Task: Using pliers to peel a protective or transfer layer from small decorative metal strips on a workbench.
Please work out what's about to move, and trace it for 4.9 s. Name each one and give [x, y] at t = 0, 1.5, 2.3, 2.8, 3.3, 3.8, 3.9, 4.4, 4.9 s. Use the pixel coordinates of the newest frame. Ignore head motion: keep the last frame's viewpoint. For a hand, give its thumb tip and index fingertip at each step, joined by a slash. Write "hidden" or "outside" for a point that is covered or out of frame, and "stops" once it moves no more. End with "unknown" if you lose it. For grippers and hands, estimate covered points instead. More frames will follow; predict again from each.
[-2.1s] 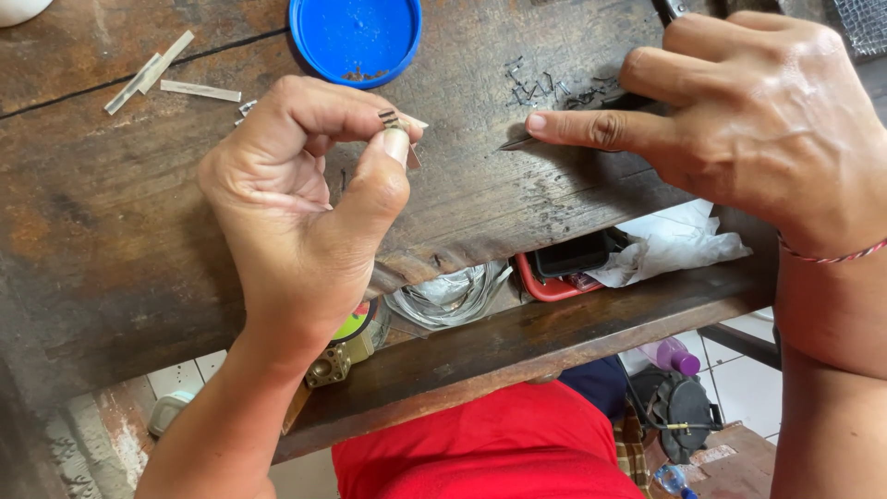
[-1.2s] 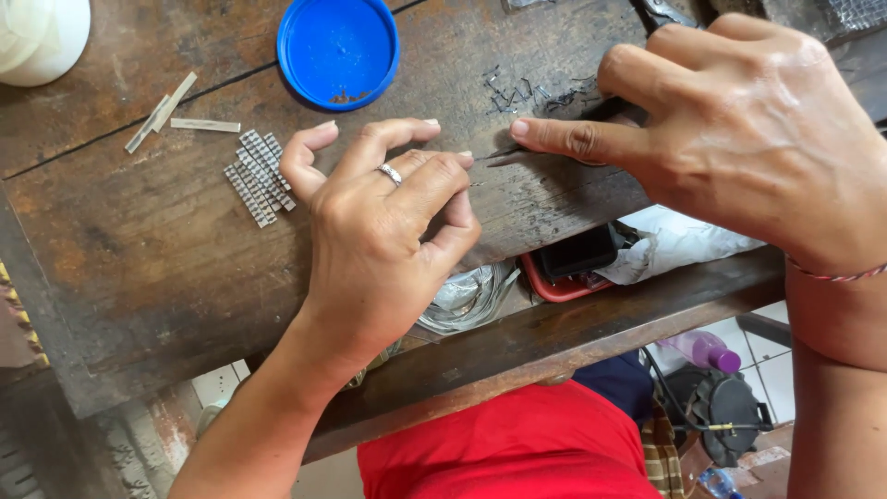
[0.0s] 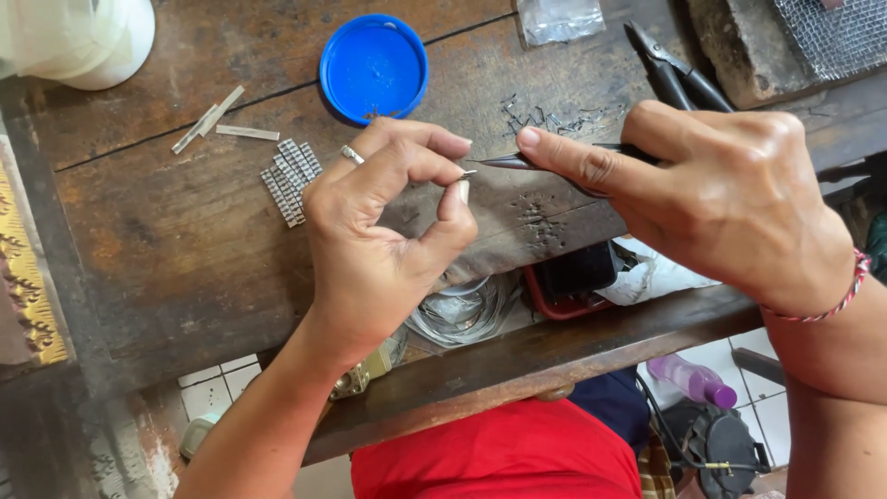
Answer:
steel needle-nose pliers: [561, 162] [532, 169] [540, 179] [536, 176] [557, 173] [552, 172] [551, 172] [544, 185] [561, 195]
small metal strip with red backing: [466, 173] [434, 150] [449, 158] [449, 157] [469, 159] [468, 154] [469, 155] [463, 167] [490, 180]
left hand: [457, 181]/[457, 189] [438, 161]/[430, 173] [453, 175]/[438, 180] [453, 170]/[445, 182] [455, 166]/[463, 172] [449, 162]/[444, 154] [457, 165]/[452, 152] [460, 175]/[453, 171] [472, 184]/[464, 177]
right hand: [612, 132]/[525, 139] [571, 166]/[514, 127] [565, 161]/[515, 136] [562, 155]/[507, 131] [549, 179]/[510, 128] [579, 166]/[518, 122] [601, 173]/[521, 125] [576, 163]/[514, 141] [553, 224]/[513, 168]

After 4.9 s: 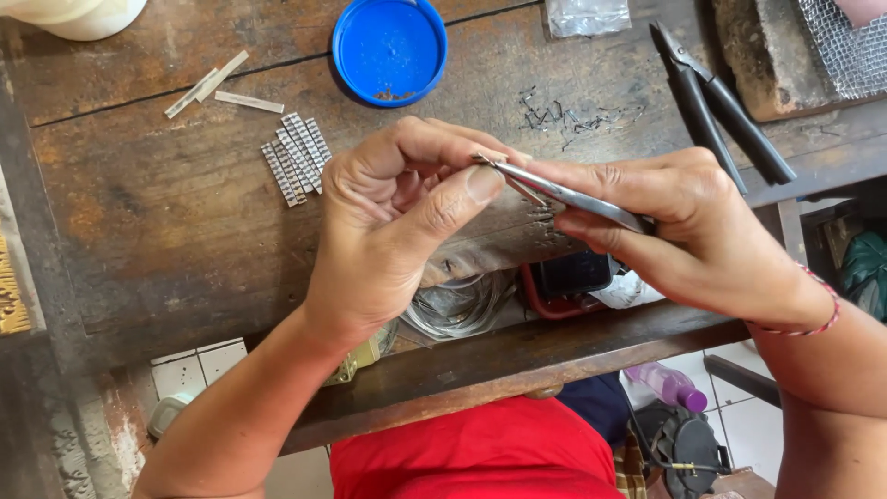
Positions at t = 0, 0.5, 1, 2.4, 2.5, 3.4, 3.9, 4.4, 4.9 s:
steel needle-nose pliers: [575, 198] [600, 182] [562, 168] [537, 163] [527, 167] [515, 176] [547, 169] [555, 165] [556, 178]
small metal strip with red backing: [506, 177] [484, 143] [490, 146] [355, 104] [364, 107] [435, 152] [399, 114] [421, 120] [465, 140]
left hand: [490, 180]/[484, 172] [471, 151]/[472, 126] [480, 154]/[477, 128] [339, 135]/[344, 131] [350, 136]/[353, 130] [410, 164]/[420, 161] [380, 128]/[384, 138] [413, 133]/[413, 135] [477, 166]/[468, 163]
right hand: [564, 227]/[528, 166] [583, 183]/[546, 126] [597, 151]/[545, 116] [590, 140]/[483, 161] [568, 147]/[472, 160] [550, 166]/[457, 165] [576, 145]/[517, 138] [586, 158]/[528, 135] [560, 181]/[525, 137]

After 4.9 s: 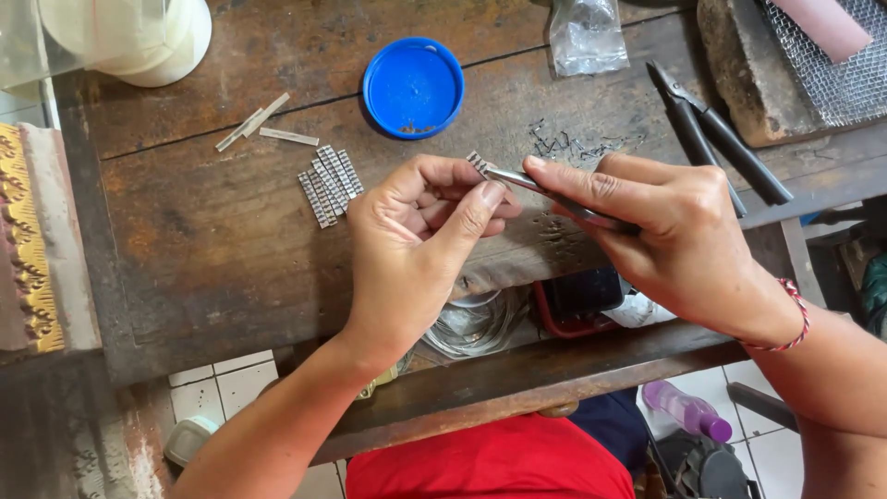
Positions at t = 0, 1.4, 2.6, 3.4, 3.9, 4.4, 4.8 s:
steel needle-nose pliers: [565, 201] [560, 204] [551, 209] [493, 176] [475, 188] [469, 192] [541, 177]
small metal strip with red backing: [482, 168] [477, 183] [425, 155] hidden hidden hidden [437, 158]
tiny dark wire piece: [391, 211] [391, 211] [391, 211] [391, 211] [391, 211] [391, 211] [465, 149]
left hand: [493, 190]/[485, 188] [486, 192]/[485, 197] [417, 158]/[413, 169] [202, 153]/[200, 163] unknown
right hand: [569, 204]/[536, 165] [578, 192]/[530, 170] [564, 193]/[533, 169] [522, 156]/[429, 174] [475, 193]/[435, 170] [483, 179]/[450, 164] [560, 180]/[524, 134]

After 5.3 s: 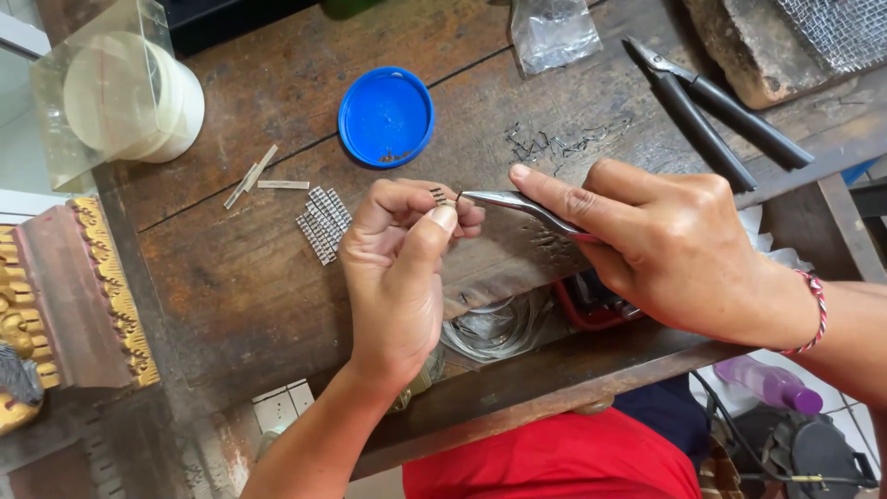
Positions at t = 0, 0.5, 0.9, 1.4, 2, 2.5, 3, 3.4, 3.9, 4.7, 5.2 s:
steel needle-nose pliers: [541, 213] [548, 211] [543, 216] [546, 222] [548, 215] [549, 214] [560, 204] [546, 221] [545, 221] [561, 213] [568, 210]
small metal strip with red backing: [441, 198] [466, 209] [468, 208] [472, 213] [473, 214] [462, 209] [451, 197] [455, 197] [460, 193] [487, 198] [489, 201]
left hand: [445, 214]/[434, 217] [459, 223]/[461, 225] [458, 223]/[461, 225] [464, 229]/[466, 231] [463, 233]/[465, 231] [462, 221]/[455, 228] [458, 214]/[452, 218] [459, 213]/[453, 220] [461, 211]/[455, 216] [480, 219]/[476, 217] [465, 215]/[465, 211]
right hand: [585, 212]/[524, 177] [584, 195]/[517, 175] [579, 213]/[517, 182] [584, 212]/[517, 189] [590, 200]/[520, 183] [584, 214]/[522, 179] [574, 203]/[528, 163] [556, 221]/[513, 183] [573, 217]/[517, 182] [582, 209]/[535, 174] [588, 202]/[537, 173]

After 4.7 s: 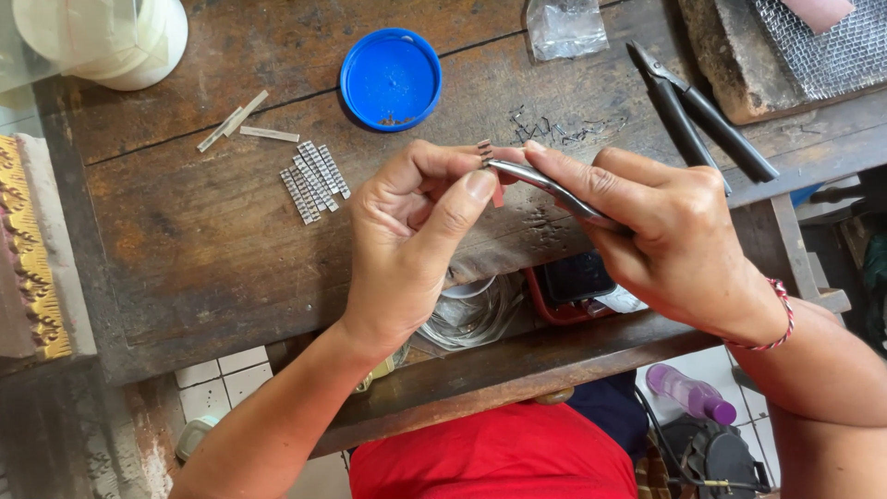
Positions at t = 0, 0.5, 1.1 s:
right hand: [576, 193]/[539, 150] [580, 188]/[539, 151] [559, 207]/[533, 155]

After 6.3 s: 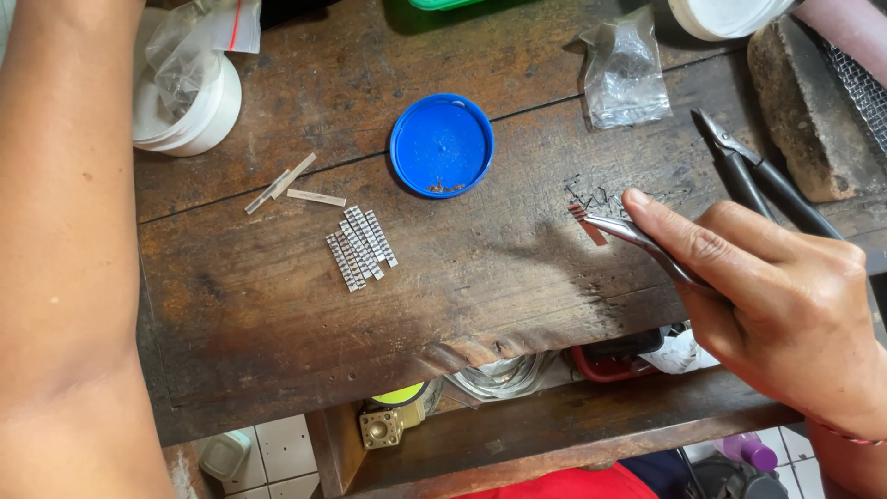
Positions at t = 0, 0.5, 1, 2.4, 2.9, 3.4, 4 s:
steel needle-nose pliers: [656, 251] [645, 258] [641, 267] [630, 254] [642, 259] [593, 308] [592, 286]
small metal strip with red backing: [588, 225] [578, 235] [572, 245] [563, 231] [571, 230] [517, 290] [474, 284]
right hand: [700, 244]/[637, 202] [702, 256]/[631, 211] [697, 264]/[625, 222] [690, 254]/[614, 210] [672, 250]/[621, 214] [621, 302]/[569, 271] [626, 278]/[571, 249]

